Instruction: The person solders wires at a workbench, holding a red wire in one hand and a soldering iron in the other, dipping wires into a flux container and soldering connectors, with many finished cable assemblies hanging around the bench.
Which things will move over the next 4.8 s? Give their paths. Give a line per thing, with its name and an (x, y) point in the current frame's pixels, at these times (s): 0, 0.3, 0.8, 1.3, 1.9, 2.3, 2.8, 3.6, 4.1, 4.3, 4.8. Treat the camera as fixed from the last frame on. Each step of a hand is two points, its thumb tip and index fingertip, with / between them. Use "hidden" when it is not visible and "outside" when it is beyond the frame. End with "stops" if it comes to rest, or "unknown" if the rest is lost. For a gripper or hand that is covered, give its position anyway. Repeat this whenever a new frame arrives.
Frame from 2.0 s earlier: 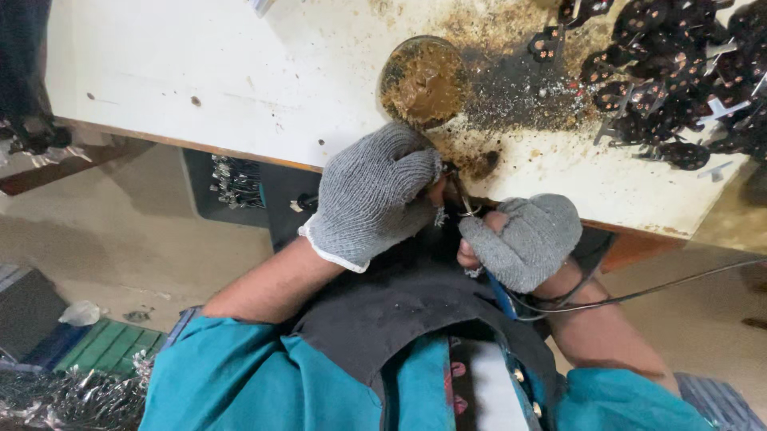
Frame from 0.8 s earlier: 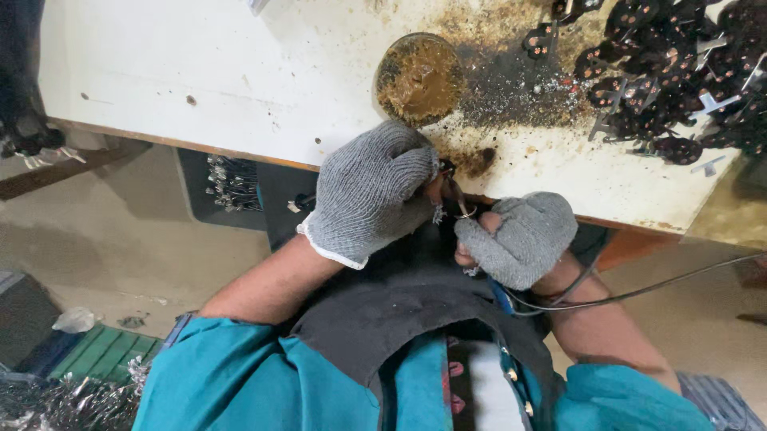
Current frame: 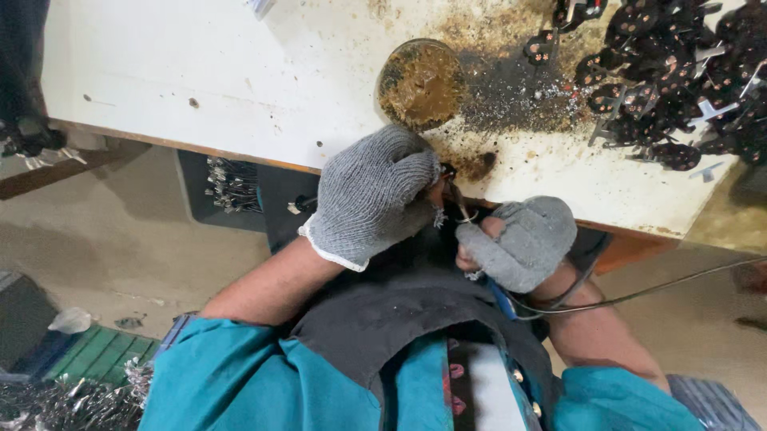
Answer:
blue-handled soldering iron: (490, 269) (549, 237) (619, 196) (531, 195) (592, 220) (500, 214) (570, 231) (523, 188) (527, 196) (540, 205) (557, 233)
black cable with red and green wires: (310, 201) (308, 203) (311, 201) (310, 203) (311, 201) (310, 201) (343, 174) hidden hidden hidden hidden
round black connector: hidden hidden (547, 150) (506, 142) (519, 137) (519, 137) (519, 137) (491, 143) (490, 148) stops
left hand: (429, 198)/(431, 171) (432, 188)/(427, 175) (436, 192)/(433, 171) (431, 197)/(426, 175) (431, 195)/(429, 169) (429, 189)/(426, 168) (343, 184)/(310, 170) (91, 54)/(32, 31) (65, 59)/(29, 52) (28, 28)/(6, 37) (397, 257)/(400, 235)
right hand: (468, 242)/(481, 248) (534, 204)/(544, 166) (550, 125)/(609, 124) (500, 156)/(500, 147) (528, 181)/(546, 156) (464, 193)/(453, 168) (488, 183)/(513, 156) (499, 157)/(512, 147) (500, 168)/(495, 159) (504, 169)/(503, 177) (474, 235)/(473, 212)

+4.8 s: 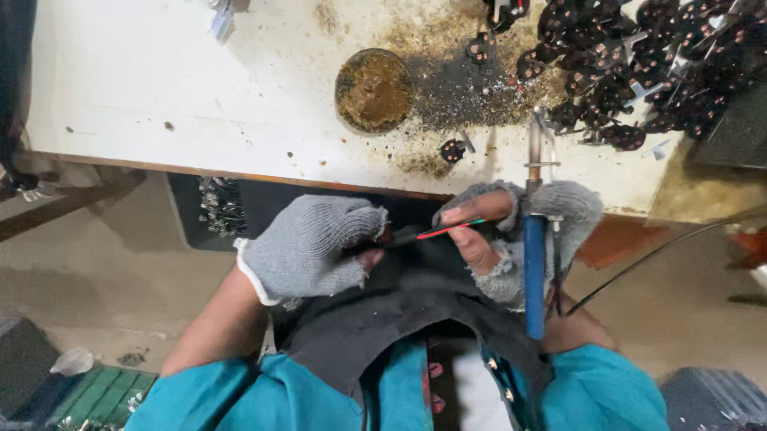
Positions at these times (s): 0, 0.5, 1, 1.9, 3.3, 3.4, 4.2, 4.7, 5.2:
blue-handled soldering iron: (535, 224) (526, 224) (528, 220) (519, 182) (484, 245) (476, 248) (491, 244) (476, 246) (491, 248)
round black connector: (452, 151) (452, 151) (452, 151) (454, 150) (434, 165) stops
black cable with red and green wires: (399, 239) (400, 228) (403, 223) (308, 134) (406, 185) (407, 186) (410, 186) stops
left hand: (380, 260)/(382, 238) (421, 233)/(416, 224) (423, 231)/(417, 216) (352, 128)/(329, 127) (417, 200)/(408, 169) (416, 196)/(405, 173) (419, 202)/(407, 172) stops
right hand: (455, 233)/(453, 211) (454, 226)/(456, 217) (456, 227)/(460, 217) (451, 163)/(480, 161) (454, 238)/(462, 221) (451, 223)/(465, 249) (462, 242)/(472, 221) (458, 243)/(462, 233) (453, 238)/(463, 222)

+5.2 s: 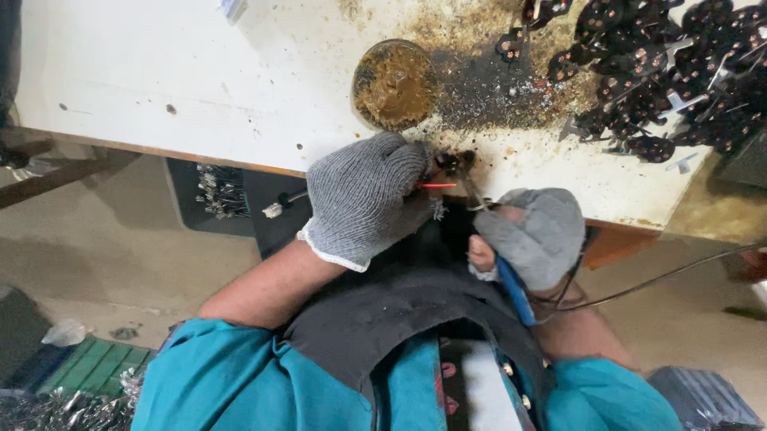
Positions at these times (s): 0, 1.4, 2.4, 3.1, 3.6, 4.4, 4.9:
blue-handled soldering iron: (499, 251) (514, 166) (541, 211) (573, 190) (562, 192) (552, 192) (527, 214)
round black connector: (447, 162) hidden (436, 146) (310, 54) (323, 31) (327, 31) (413, 169)
black cable with red and green wires: (422, 186) (428, 177) (414, 212) (316, 142) (325, 118) (327, 117) (363, 218)
left hand: (430, 197)/(419, 166) (434, 191)/(422, 169) (431, 233)/(434, 213) (363, 143)/(348, 151) (359, 119)/(340, 120) (360, 117)/(344, 119) (385, 246)/(368, 234)
right hand: (460, 239)/(472, 224) (431, 179)/(462, 166) (459, 214)/(466, 212) (500, 179)/(535, 180) (483, 170)/(563, 174) (478, 167)/(516, 170) (451, 204)/(472, 165)

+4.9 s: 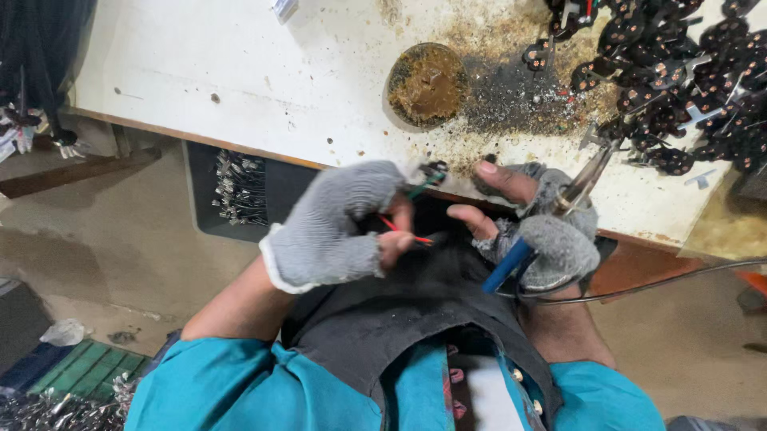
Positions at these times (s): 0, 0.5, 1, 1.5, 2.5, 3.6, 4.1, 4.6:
blue-handled soldering iron: (543, 225) (493, 214) (507, 205) (508, 209) (489, 269) (498, 270) (497, 269) (534, 208)
round black connector: (434, 172) (442, 175) (450, 177) stops
black cable with red and green wires: (381, 218) (423, 226) (430, 186) (433, 186) (324, 200) stops
left hand: (401, 247)/(384, 235) (435, 244)/(429, 225) (436, 204)/(427, 178) (438, 202)/(435, 171) (443, 196)/(436, 176) stops
right hand: (467, 212)/(489, 176) (473, 195)/(467, 185) (455, 197)/(471, 174) (455, 195)/(468, 173) (465, 255)/(481, 258) (472, 249)/(479, 249) (466, 236)/(481, 242) (495, 176)/(510, 173)

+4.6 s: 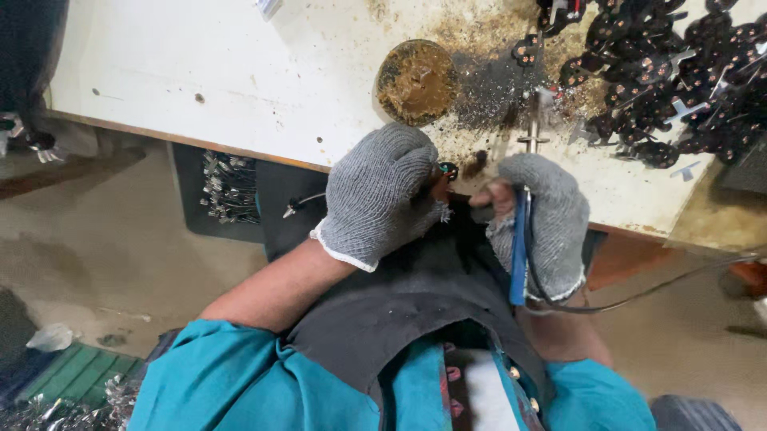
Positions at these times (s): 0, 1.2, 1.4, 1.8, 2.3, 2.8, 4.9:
blue-handled soldering iron: (525, 201) (534, 194) (535, 196) (540, 189) (654, 139) (537, 211) (505, 198)
round black connector: hidden hidden hidden hidden hidden (493, 190) (481, 146)
left hand: (439, 191)/(428, 170) (438, 189)/(431, 168) (438, 185)/(432, 165) (440, 189)/(433, 165) (439, 182)/(425, 173) (439, 184)/(430, 167) (613, 69)/outside
right hand: (486, 170)/(501, 167) (476, 180)/(484, 166) (473, 180)/(472, 167) (476, 178)/(480, 168) (577, 119)/(614, 112) (495, 182)/(520, 163) (471, 162)/(490, 159)

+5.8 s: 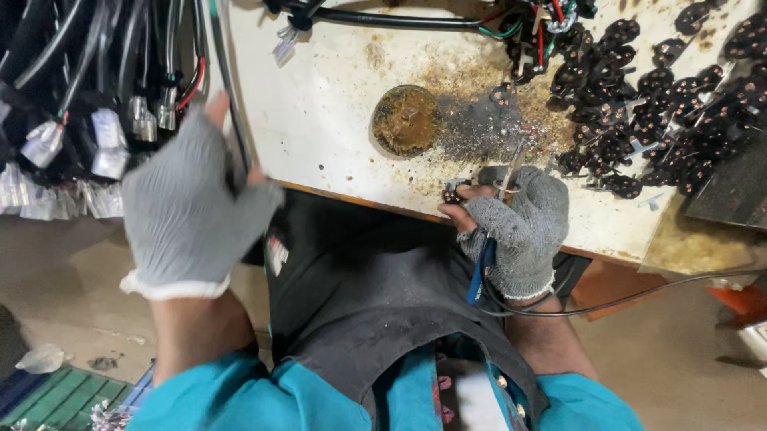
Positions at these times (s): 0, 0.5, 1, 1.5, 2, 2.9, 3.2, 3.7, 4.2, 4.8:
blue-handled soldering iron: (495, 221) (553, 256) (520, 263) (539, 257) (513, 299) (527, 254) (536, 255) (531, 232) (501, 235) (525, 249)
round black connector: (454, 192) (456, 184) (456, 184) (456, 184) (456, 184) (456, 184) (456, 184) (456, 184) (449, 188) (438, 197)
black cable with red and green wires: (240, 138) (404, 257) (432, 239) (414, 247) (408, 236) (413, 248) (421, 251) (333, 168) (339, 190) (415, 218)
left hand: (261, 166)/(232, 95) (355, 299)/(399, 251) (432, 249)/(417, 239) (429, 258)/(423, 227) (428, 242)/(441, 232) (429, 260)/(425, 245) (433, 256)/(423, 245) (372, 161)/(358, 162) (375, 168)/(365, 173) (427, 225)/(415, 206)
right hand: (444, 205)/(464, 197) (473, 243)/(475, 236) (461, 241)/(459, 238) (456, 250)/(466, 250) (455, 268)/(451, 256) (448, 244)/(461, 238) (466, 247)/(474, 245) (479, 203)/(494, 190) (452, 207)/(469, 206) (476, 264)/(493, 223)

